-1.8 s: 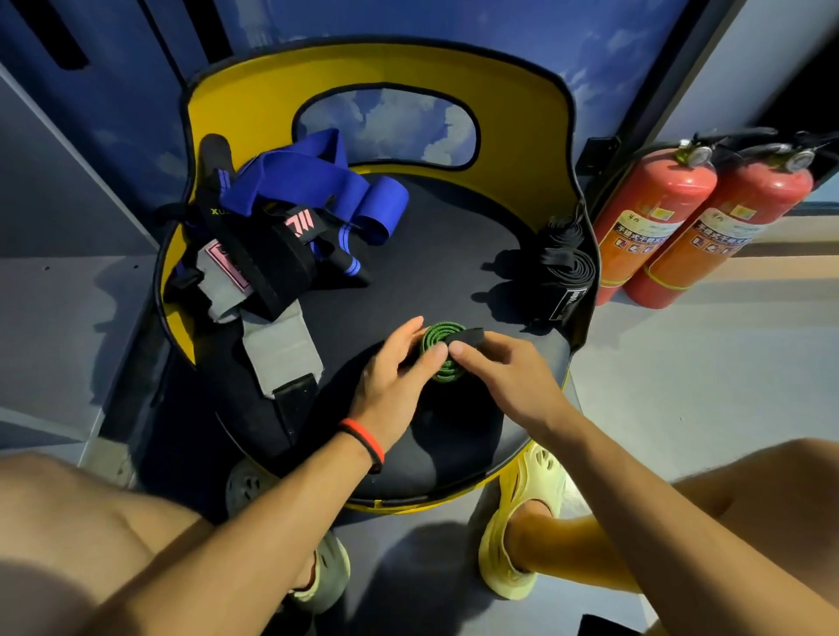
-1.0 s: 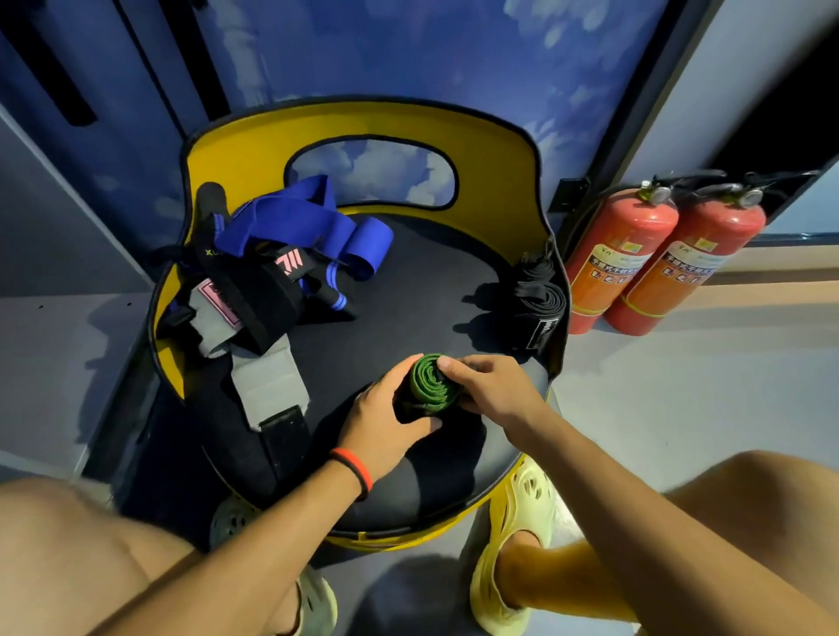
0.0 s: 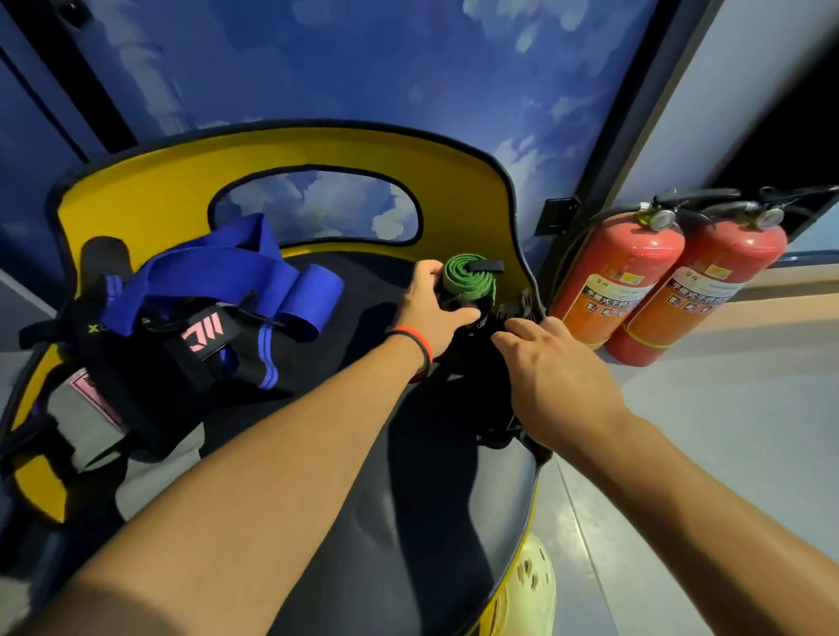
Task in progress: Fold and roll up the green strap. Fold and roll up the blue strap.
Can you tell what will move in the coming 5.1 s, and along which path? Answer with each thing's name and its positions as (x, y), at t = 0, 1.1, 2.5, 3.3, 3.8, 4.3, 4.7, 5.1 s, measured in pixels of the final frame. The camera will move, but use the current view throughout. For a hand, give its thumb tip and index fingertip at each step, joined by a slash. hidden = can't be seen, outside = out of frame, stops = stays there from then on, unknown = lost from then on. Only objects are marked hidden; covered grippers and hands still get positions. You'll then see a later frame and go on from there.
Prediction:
rolled green strap: (468, 279) (494, 285) stops
black wrist wrap with blue stripes: (131, 374) (131, 374) (131, 385) (234, 362) (253, 373) (298, 403) (363, 446) (380, 461)
solid blue strap: (223, 275) (223, 275) (223, 275) (223, 275) (223, 275) (223, 275) (223, 275) (252, 277)
grey strap with pink label: (118, 446) (118, 446) (82, 483) (103, 461) (113, 490) (126, 483) (135, 453) (108, 449)
left hand: (476, 316)/(448, 276) (342, 358)/(372, 337) (113, 411)/(73, 390) (128, 381)/(126, 353) (188, 404)/(194, 344) (207, 383)/(207, 347) (156, 361)/(176, 330) (186, 331)/(191, 302)
right hand: (508, 360)/(496, 349) (401, 347)/(396, 325) (164, 389)/(184, 368) (264, 354)/(286, 365) (295, 372)/(296, 373) (337, 396)/(344, 407) (383, 399)/(398, 406) (389, 413)/(404, 414)

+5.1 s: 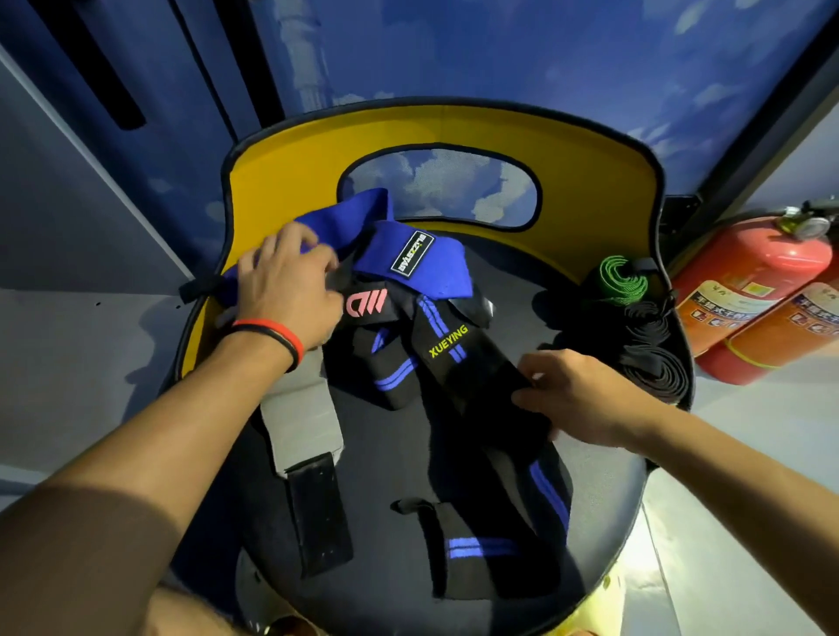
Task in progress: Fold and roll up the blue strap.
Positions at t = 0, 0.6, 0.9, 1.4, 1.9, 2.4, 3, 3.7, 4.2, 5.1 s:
black wrist wrap with blue stripes: (505, 439) (487, 422) (496, 412) (511, 422) (510, 430) (533, 404) (536, 446) (500, 435) stops
black wrist wrap with blue stripes: (389, 367) (389, 367) (389, 367) (389, 367) (398, 348) (401, 329) (398, 326) (396, 319) (401, 311) (471, 296)
solid blue strap: (380, 249) (344, 251) (352, 253) (343, 238) (323, 240) stops
grey strap with pink label: (299, 391) (244, 375) stops
left hand: (328, 294)/(332, 267) (399, 324)/(390, 289) (335, 293)/(316, 267) (347, 319)/(401, 272) (386, 343)/(412, 327) (346, 322)/(357, 328) (460, 456)/(478, 413) (350, 318)/(366, 304) (388, 302)/(388, 280) (410, 295)/(403, 219)
right hand: (515, 395)/(529, 398) (499, 394)/(497, 388) (525, 384)/(528, 394) (518, 403)/(537, 394) (463, 355)/(467, 357) (530, 317)/(526, 324) (511, 381)/(503, 355) (441, 369)/(438, 328) (422, 294)/(414, 288) (479, 292)/(459, 291)

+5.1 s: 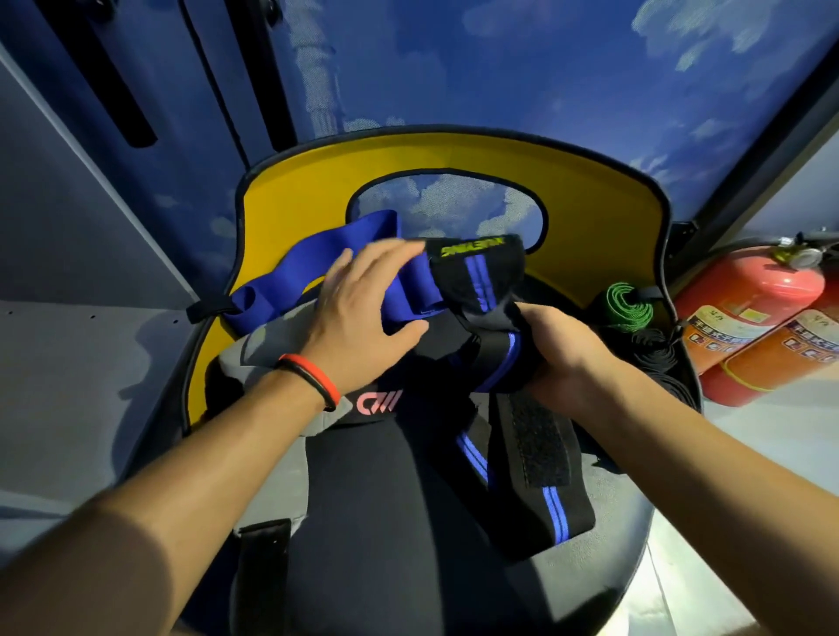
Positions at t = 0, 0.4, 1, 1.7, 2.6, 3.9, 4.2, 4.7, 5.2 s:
black wrist wrap with blue stripes: (531, 466) (531, 466) (531, 466) (531, 466) (531, 466) (536, 431) (543, 420) (583, 350) (579, 350)
black wrist wrap with blue stripes: (482, 321) (473, 363) (474, 374) (445, 348) (447, 395) (432, 384) (423, 341) (493, 249) (494, 252)
left hand: (424, 321)/(420, 247) (416, 311)/(437, 296) (423, 326)/(429, 321) (450, 329)/(452, 329) (436, 282)/(438, 294) (398, 329)/(407, 307) (398, 288)/(402, 251) (479, 301)/(488, 252) (482, 305)/(496, 257)
right hand: (491, 318)/(470, 316) (479, 344)/(463, 348) (474, 348)/(461, 359) (462, 350)/(453, 345) (446, 354)/(447, 345) (520, 357)/(516, 332) (530, 333)/(542, 339) (566, 279)/(542, 270) (554, 275)/(536, 250)

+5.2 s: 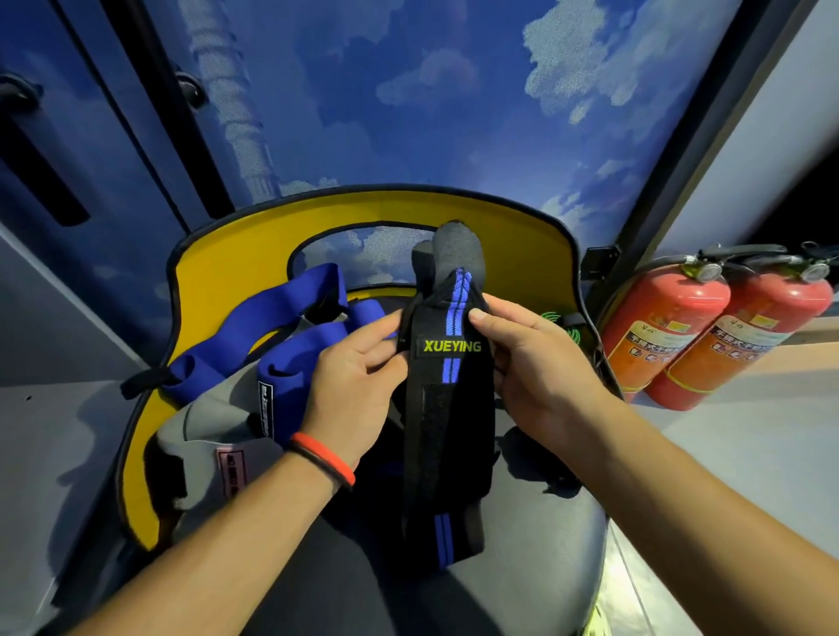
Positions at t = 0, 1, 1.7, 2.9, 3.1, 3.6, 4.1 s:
black wrist wrap with blue stripes: (448, 407) (426, 433) (409, 420) (409, 415) (432, 440) (457, 470) (458, 481)
black wrist wrap with blue stripes: (417, 302) (423, 423) (400, 417) (402, 409) (421, 431) (445, 474) (452, 488)
left hand: (410, 353)/(413, 309) (401, 339)/(397, 342) (380, 331)/(380, 312) (383, 320)/(398, 316) (401, 335)/(406, 342) (435, 370)/(432, 385) (432, 391)/(432, 364)
right hand: (469, 319)/(452, 298) (441, 329)/(448, 360) (435, 332)/(425, 328) (440, 349)/(418, 361) (448, 390)/(439, 406) (472, 433)/(474, 434) (474, 405)/(469, 394)

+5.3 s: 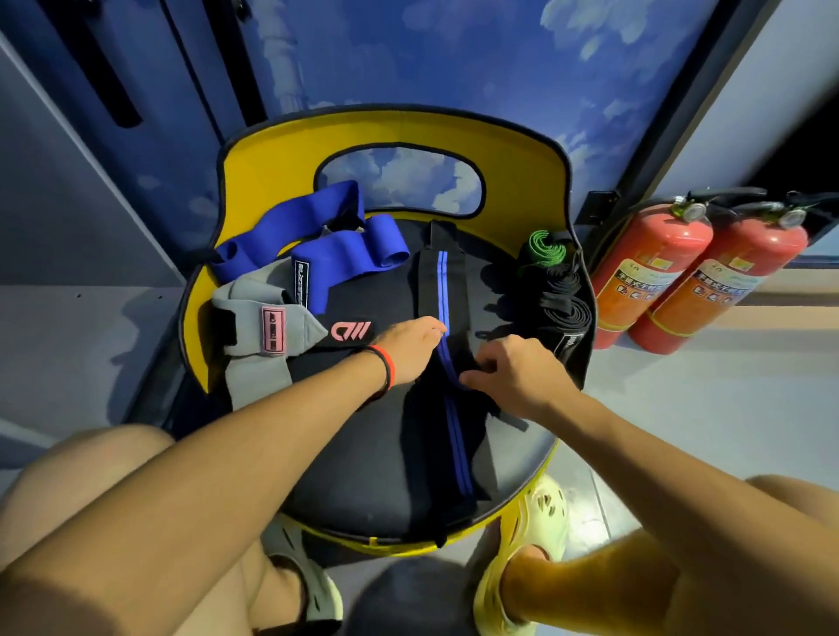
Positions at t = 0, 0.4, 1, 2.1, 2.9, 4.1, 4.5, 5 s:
black wrist wrap with blue stripes: (446, 361) (449, 364) (447, 368) (457, 382) (453, 367) (451, 373) (451, 368) (449, 375)
left hand: (434, 329)/(444, 330) (437, 327)/(438, 337) (431, 393)/(443, 359) (456, 505)/(455, 493) (433, 460)/(443, 459) (436, 462)/(435, 464) (436, 458)/(428, 467) (429, 466)/(424, 472)
right hand: (462, 377)/(498, 383) (464, 394)/(490, 405) (470, 439)/(468, 391) (477, 487)/(470, 474) (486, 466)/(483, 461) (486, 465)/(487, 465) (481, 473)/(479, 447) (481, 471)/(483, 468)

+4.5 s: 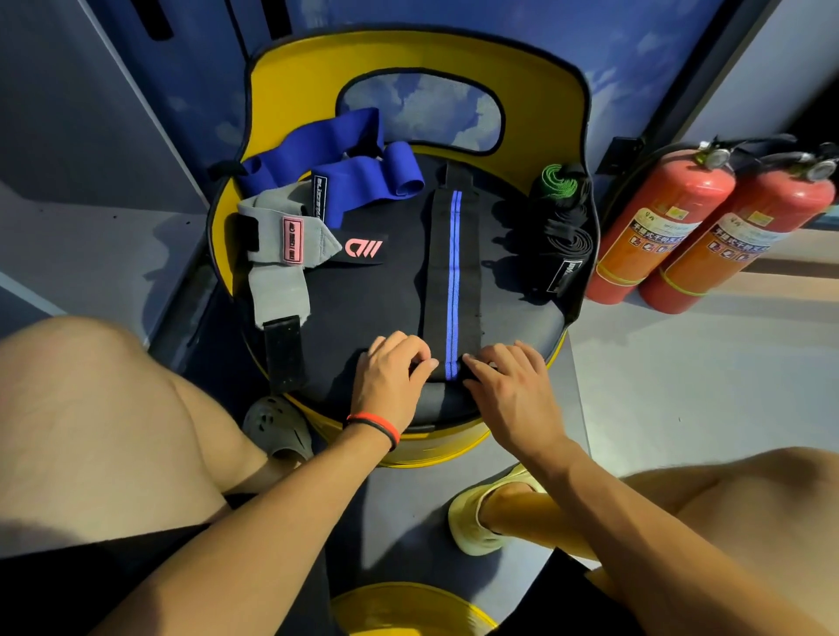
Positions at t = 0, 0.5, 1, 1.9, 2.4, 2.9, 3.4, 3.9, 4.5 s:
black wrist wrap with blue stripes: (454, 282) (451, 288) (449, 287) (448, 296) stops
black wrist wrap with blue stripes: (454, 286) (451, 292) (449, 291) (448, 299) stops
left hand: (433, 359)/(425, 366) (426, 366)/(421, 372) (436, 365)/(422, 369) (436, 377)/(428, 363) (434, 353)/(420, 356) (439, 373)/(433, 356) (431, 367)/(424, 355) (431, 350)/(420, 341) (417, 332)/(429, 324)
right hand: (473, 378)/(473, 357) (472, 375)/(475, 372) (468, 368)/(472, 369) (468, 375)/(460, 360) (470, 365)/(475, 365) (469, 377)/(469, 350) (469, 367)/(475, 359) (468, 385)/(465, 352) (466, 365)/(457, 337)

